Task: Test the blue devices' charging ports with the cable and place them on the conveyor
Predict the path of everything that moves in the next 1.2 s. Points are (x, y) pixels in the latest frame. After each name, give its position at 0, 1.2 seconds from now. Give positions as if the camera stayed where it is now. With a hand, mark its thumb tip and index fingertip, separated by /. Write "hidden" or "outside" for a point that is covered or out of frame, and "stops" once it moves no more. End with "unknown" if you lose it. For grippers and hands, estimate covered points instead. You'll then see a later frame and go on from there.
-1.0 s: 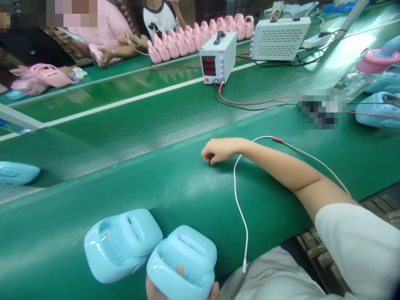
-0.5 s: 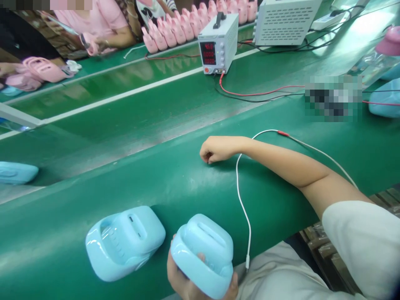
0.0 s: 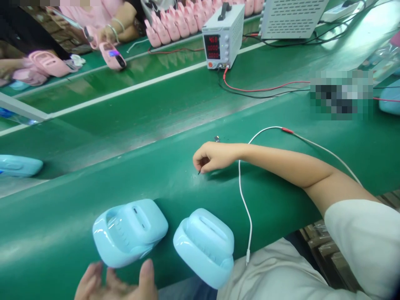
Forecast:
light blue speaker with handle: (130, 232) (139, 228)
small black USB dongle: (200, 171) (149, 213)
left hand: (154, 260)/(85, 280) (159, 230)/(132, 226)
right hand: (205, 172)/(202, 173) (149, 219)/(146, 207)

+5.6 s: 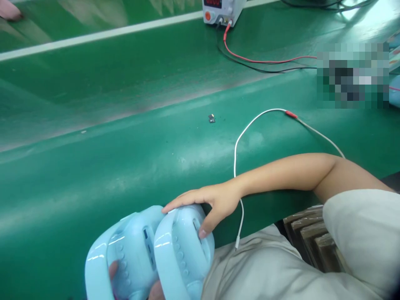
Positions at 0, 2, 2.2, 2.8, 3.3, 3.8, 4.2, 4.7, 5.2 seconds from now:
light blue speaker with handle: hidden (123, 255) (123, 255) (129, 259) (133, 263) (118, 272) (121, 267) (102, 270) (101, 261)
small black USB dongle: hidden hidden hidden (194, 175) (176, 192) hidden hidden hidden (131, 183)
right hand: (201, 242)/(163, 219) (208, 267)/(194, 260) (206, 262)/(196, 256) (192, 173)/(192, 171) (168, 217)/(168, 206) (126, 269)/(119, 231) (123, 262)/(120, 231) (87, 263)/(102, 252) (128, 184)/(127, 182)

